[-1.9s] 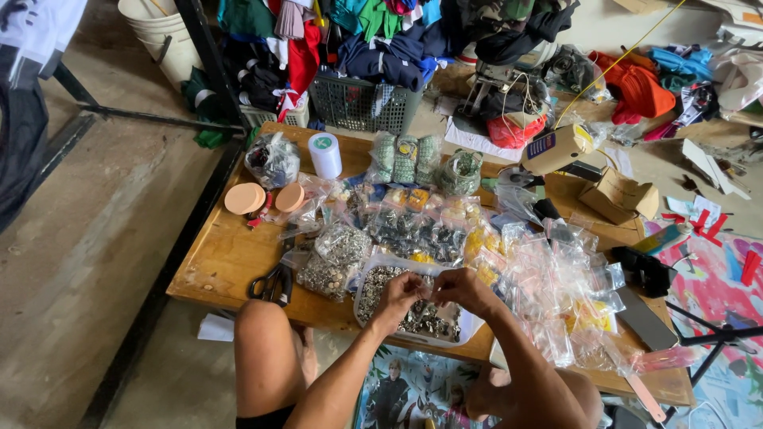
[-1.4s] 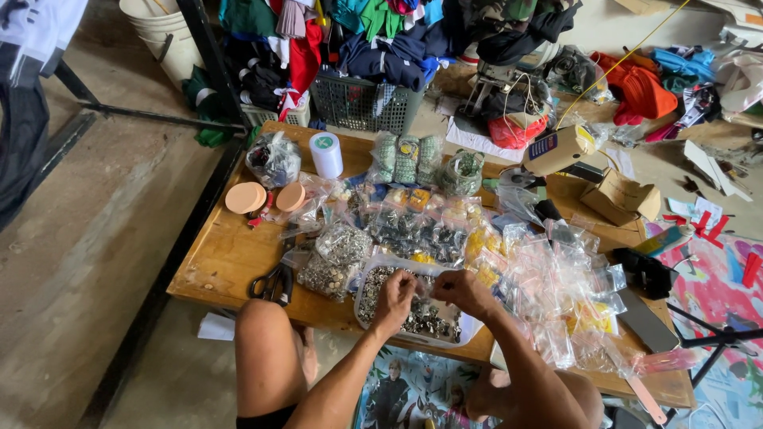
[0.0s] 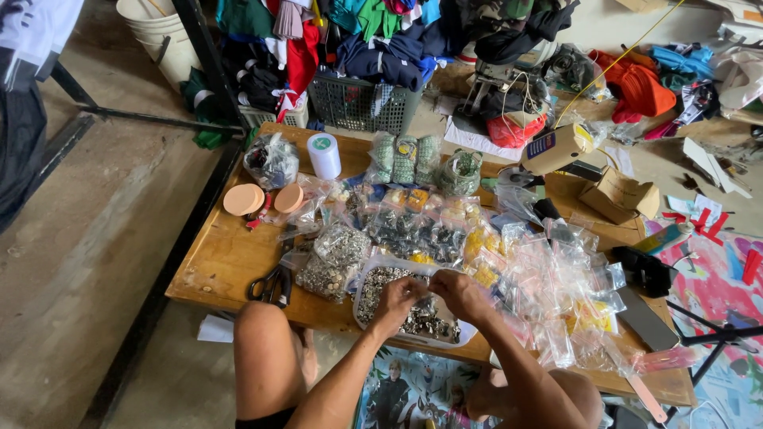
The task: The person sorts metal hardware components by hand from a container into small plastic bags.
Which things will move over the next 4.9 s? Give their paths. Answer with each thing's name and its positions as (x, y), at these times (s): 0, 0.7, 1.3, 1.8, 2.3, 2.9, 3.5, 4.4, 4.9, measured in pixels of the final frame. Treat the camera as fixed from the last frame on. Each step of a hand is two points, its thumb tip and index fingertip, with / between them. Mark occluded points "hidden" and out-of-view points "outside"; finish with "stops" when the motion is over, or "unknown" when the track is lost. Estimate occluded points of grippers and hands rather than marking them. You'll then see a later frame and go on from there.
small clear zip bag of metal parts: (424, 294) (419, 280) (420, 242) hidden hidden hidden hidden hidden hidden
small clear zip bag: hidden hidden hidden hidden hidden (493, 265) (429, 296) stops
left hand: (427, 293)/(430, 292) (415, 286)/(419, 285) (434, 302)/(433, 313) (432, 302)/(429, 312) (431, 305)/(426, 311) (436, 297)/(433, 293) (435, 294)/(437, 295) (431, 292)/(432, 297) (429, 294)/(424, 297)
right hand: (431, 288)/(432, 287) (415, 289)/(421, 290) (427, 228)/(418, 234) (471, 262)/(467, 264) (507, 315)/(506, 301) (506, 275)/(504, 266) (437, 293)/(436, 290) (434, 299)/(429, 279) (431, 302)/(426, 282)

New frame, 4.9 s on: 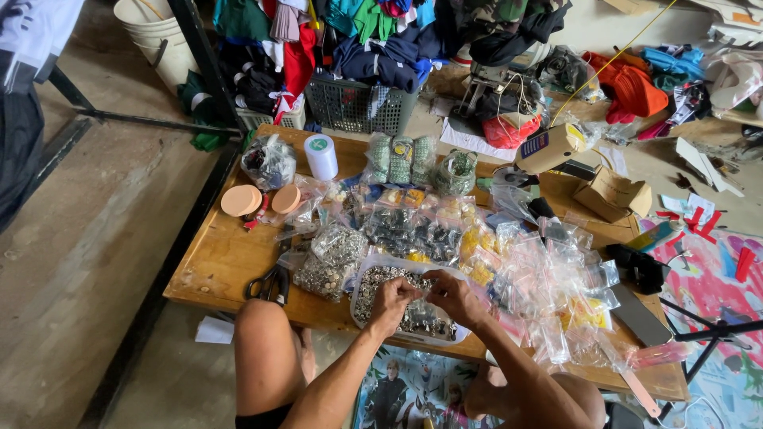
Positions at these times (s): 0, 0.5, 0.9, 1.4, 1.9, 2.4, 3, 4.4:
left hand: (424, 292)/(420, 295) (430, 292)/(426, 295) (429, 295)/(420, 296) (442, 305)/(434, 297) (439, 313)/(427, 298) (440, 306)/(432, 290) (433, 299)/(430, 288) (431, 292)/(419, 278)
right hand: (427, 300)/(422, 280) (430, 294)/(429, 288) (428, 297)/(427, 292) (424, 299)/(417, 296) (428, 298)/(431, 302) (429, 295)/(424, 292) (430, 286)/(426, 284) (445, 322)/(444, 303)

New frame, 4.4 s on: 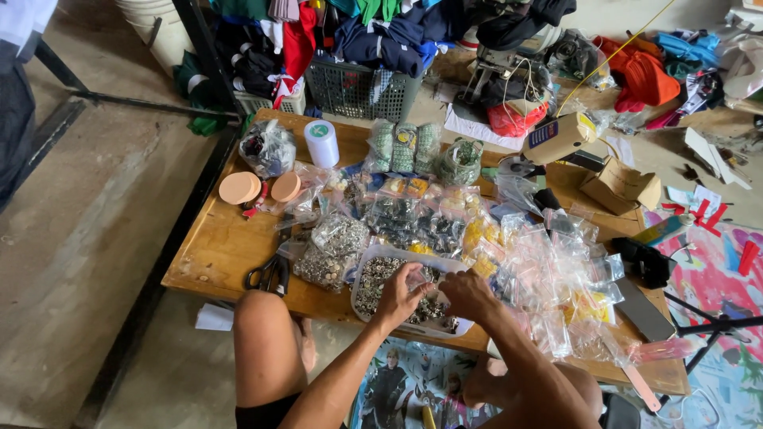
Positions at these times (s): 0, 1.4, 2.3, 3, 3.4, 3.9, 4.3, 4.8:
left hand: (433, 283)/(421, 269) (422, 274)/(412, 264) (435, 288)/(421, 268) (437, 297)/(435, 275) (440, 300)/(435, 275) (439, 295)/(434, 277) (438, 294)/(430, 273) (437, 292)/(427, 271)
right hand: (446, 312)/(445, 293) (464, 279)/(451, 275) (450, 305)/(444, 294) (447, 283)/(443, 275) (432, 287)/(426, 279) (441, 277)/(440, 270) (447, 296)/(444, 298) (447, 315)/(444, 305)

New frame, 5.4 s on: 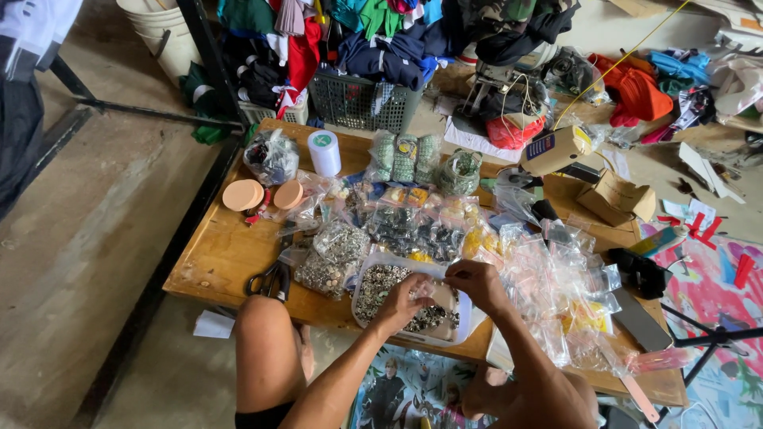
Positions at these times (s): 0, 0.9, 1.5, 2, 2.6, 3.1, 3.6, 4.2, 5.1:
right hand: (445, 281)/(447, 276) (448, 287)/(444, 284) (452, 306)/(449, 308) (444, 310)/(442, 311) (429, 288)/(427, 281) (442, 290)/(439, 285) (442, 313)/(440, 311) (435, 296)/(423, 288) (438, 294)/(439, 291)

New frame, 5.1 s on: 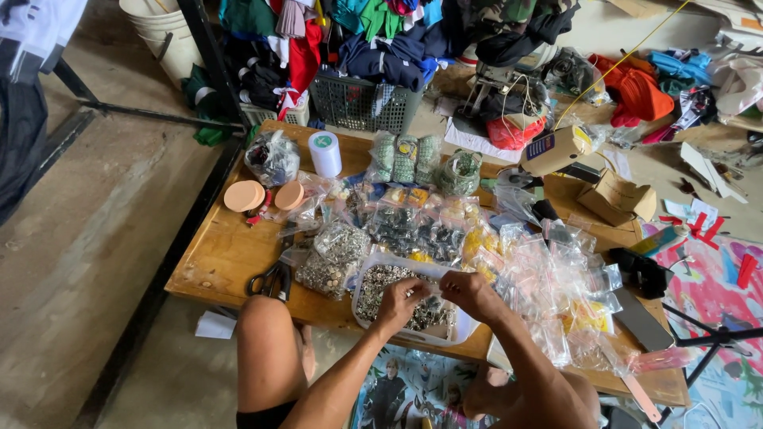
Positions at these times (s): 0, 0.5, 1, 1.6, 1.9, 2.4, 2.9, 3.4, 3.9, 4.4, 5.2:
small clear zip bag: (432, 293) (430, 297) (424, 297) (426, 292) (447, 276) (444, 229) hidden hidden hidden hidden hidden
left hand: (435, 293)/(435, 292) (430, 294)/(434, 295) (430, 294)/(430, 298) (419, 286)/(422, 289) (418, 284)/(419, 284) (418, 284)/(424, 290) (412, 288)/(418, 291) (415, 293)/(421, 299) (429, 294)/(433, 300) (423, 294)/(430, 297) (428, 296)/(433, 302)
right hand: (439, 293)/(440, 291) (435, 296)/(433, 293) (429, 297)/(432, 298) (428, 309)/(425, 297) (453, 269)/(449, 272) (443, 227)/(449, 218) (481, 258)/(480, 259) (491, 297)/(492, 297) (491, 278)/(495, 259) (492, 275)/(495, 256) (492, 257)/(487, 254)

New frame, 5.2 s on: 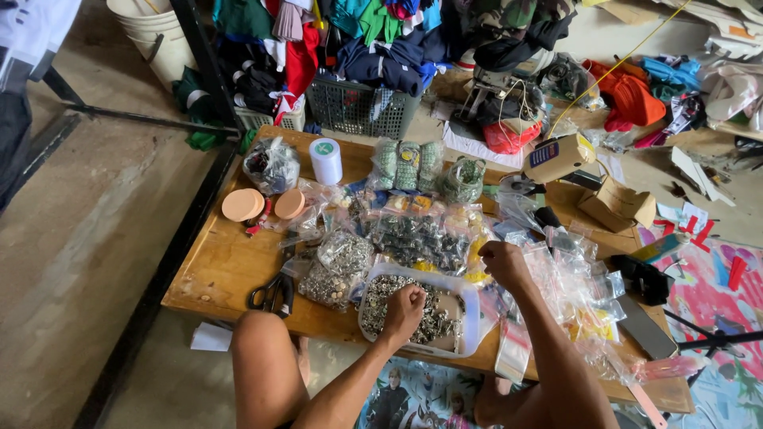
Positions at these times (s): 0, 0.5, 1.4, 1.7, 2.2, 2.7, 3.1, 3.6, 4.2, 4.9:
heap of clear plastic bags: (559, 291) (559, 291) (559, 291) (559, 291) (559, 291) (552, 293) (538, 284) (525, 291) (519, 302) (518, 302)
right hand: (484, 256)/(480, 253) (493, 302)/(491, 294) (466, 267)/(463, 260) (478, 322)/(485, 304) (513, 295)/(513, 289) (529, 275)/(531, 275) (497, 295)/(522, 262) (484, 298)/(492, 280) (537, 280)/(569, 268) (518, 282)/(516, 274)

